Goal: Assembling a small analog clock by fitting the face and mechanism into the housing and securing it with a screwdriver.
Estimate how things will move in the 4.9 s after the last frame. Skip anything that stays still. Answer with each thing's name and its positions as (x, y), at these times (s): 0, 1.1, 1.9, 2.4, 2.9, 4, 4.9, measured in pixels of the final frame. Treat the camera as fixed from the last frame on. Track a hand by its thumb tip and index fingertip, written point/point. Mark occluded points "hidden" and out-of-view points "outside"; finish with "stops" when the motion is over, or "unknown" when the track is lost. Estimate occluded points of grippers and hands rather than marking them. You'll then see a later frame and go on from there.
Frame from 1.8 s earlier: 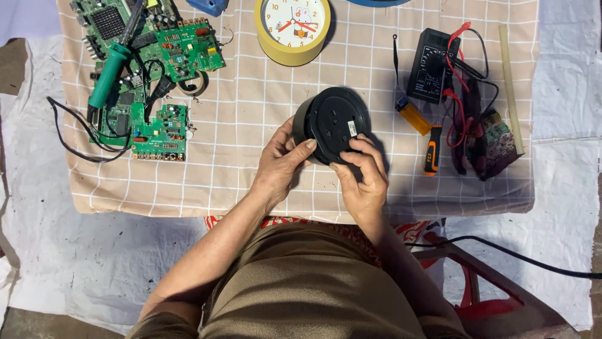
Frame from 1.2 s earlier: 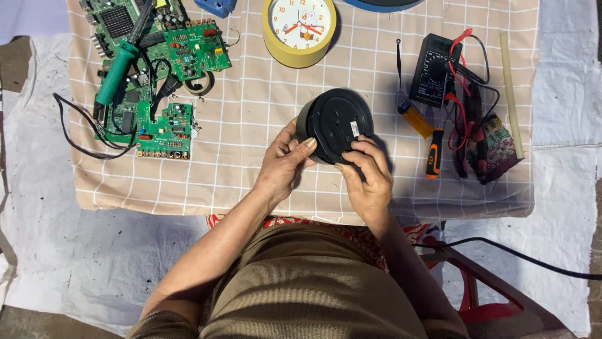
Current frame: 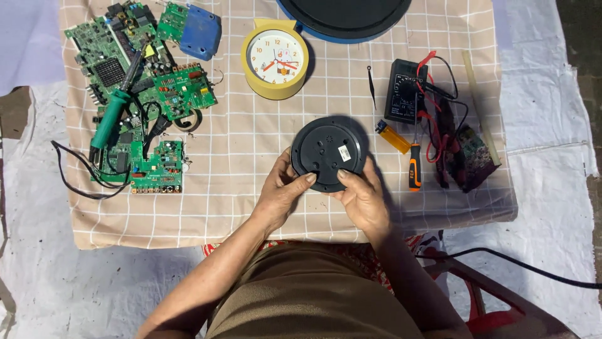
round black clock housing with back cover: (329, 153) (319, 160) (323, 171) (323, 179) (318, 178) (318, 173) (322, 178)
left hand: (316, 175)/(298, 143) (298, 182)/(290, 144) (326, 215)/(300, 131) (330, 240)/(305, 133) (319, 228)/(307, 140) (328, 217)/(292, 139) (335, 217)/(296, 142)
right hand: (338, 170)/(349, 148) (333, 200)/(358, 150) (328, 210)/(341, 168) (336, 215)/(335, 173) (335, 214)/(330, 178) (333, 201)/(322, 175) (343, 182)/(326, 159)

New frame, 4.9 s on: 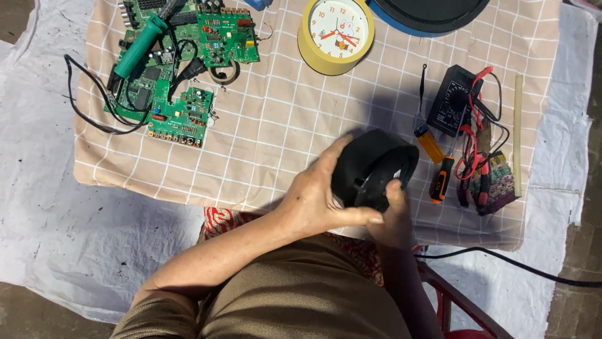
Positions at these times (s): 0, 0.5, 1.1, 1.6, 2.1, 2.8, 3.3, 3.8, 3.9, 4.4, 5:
round black clock housing with back cover: (374, 170) (376, 170) (365, 159) (368, 159) (367, 156) (363, 158) (362, 151) (360, 152) stops
left hand: (388, 215)/(358, 126) (377, 201)/(352, 124) (362, 160)/(339, 131) (362, 159)/(339, 130) (348, 158)/(333, 131) (342, 160)/(331, 139) (343, 164)/(324, 127) (345, 165)/(326, 126) (346, 164)/(326, 123) (341, 157)/(323, 121) (342, 163)/(330, 128)
right hand: (392, 179)/(378, 151) (396, 172)/(374, 153) (383, 166)/(364, 160) (387, 163)/(367, 162) (383, 179)/(369, 160) (380, 189)/(377, 170) (396, 188)/(393, 180) (373, 189)/(377, 190) (378, 185)/(374, 192) (377, 178)/(376, 197) (370, 176)/(379, 153)

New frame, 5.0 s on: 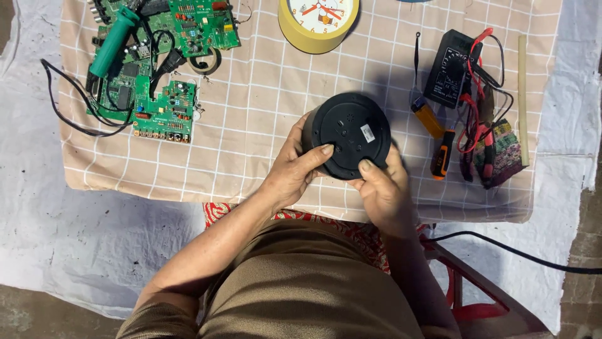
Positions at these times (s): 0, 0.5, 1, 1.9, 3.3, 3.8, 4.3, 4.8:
round black clock housing with back cover: (346, 136) (347, 137) (349, 127) (352, 130) (350, 119) (349, 112) (349, 107) (332, 105)
orange and black screwdriver: (444, 150) (444, 150) (444, 150) (444, 150) (512, 180) (465, 64) (422, 36) (402, 32)
left hand: (331, 146)/(318, 111) (330, 152)/(318, 112) (337, 157)/(306, 110) (354, 169)/(342, 108) (341, 167)/(328, 80) (341, 156)/(324, 70) (351, 149)/(318, 83) (321, 140)/(296, 67)
right hand: (362, 158)/(370, 133) (358, 162)/(375, 129) (364, 148)/(380, 124) (373, 152)/(373, 134) (521, 177)/(540, 176) (495, 54)/(514, 33) (431, 24)/outside (405, 16)/outside

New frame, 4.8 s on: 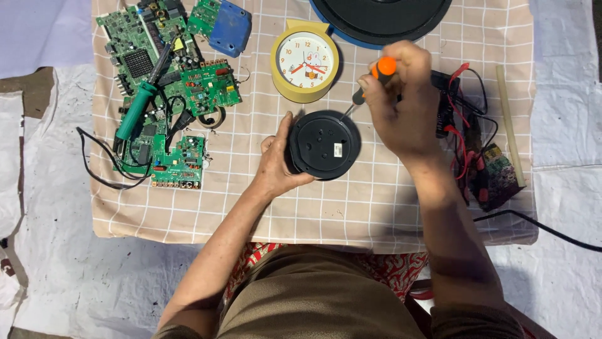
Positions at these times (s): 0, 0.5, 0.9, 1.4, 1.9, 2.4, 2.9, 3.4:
orange and black screwdriver: (367, 89) (360, 94) (362, 90) (354, 89) (357, 91) (355, 95) (362, 88) (360, 94)
right hand: (366, 79)/(385, 55) (371, 77)/(376, 57) (369, 74)/(386, 64) (368, 73)/(374, 63) (369, 76)/(375, 65) (362, 75)/(376, 67) (386, 73)/(381, 62) (370, 85)/(381, 68)

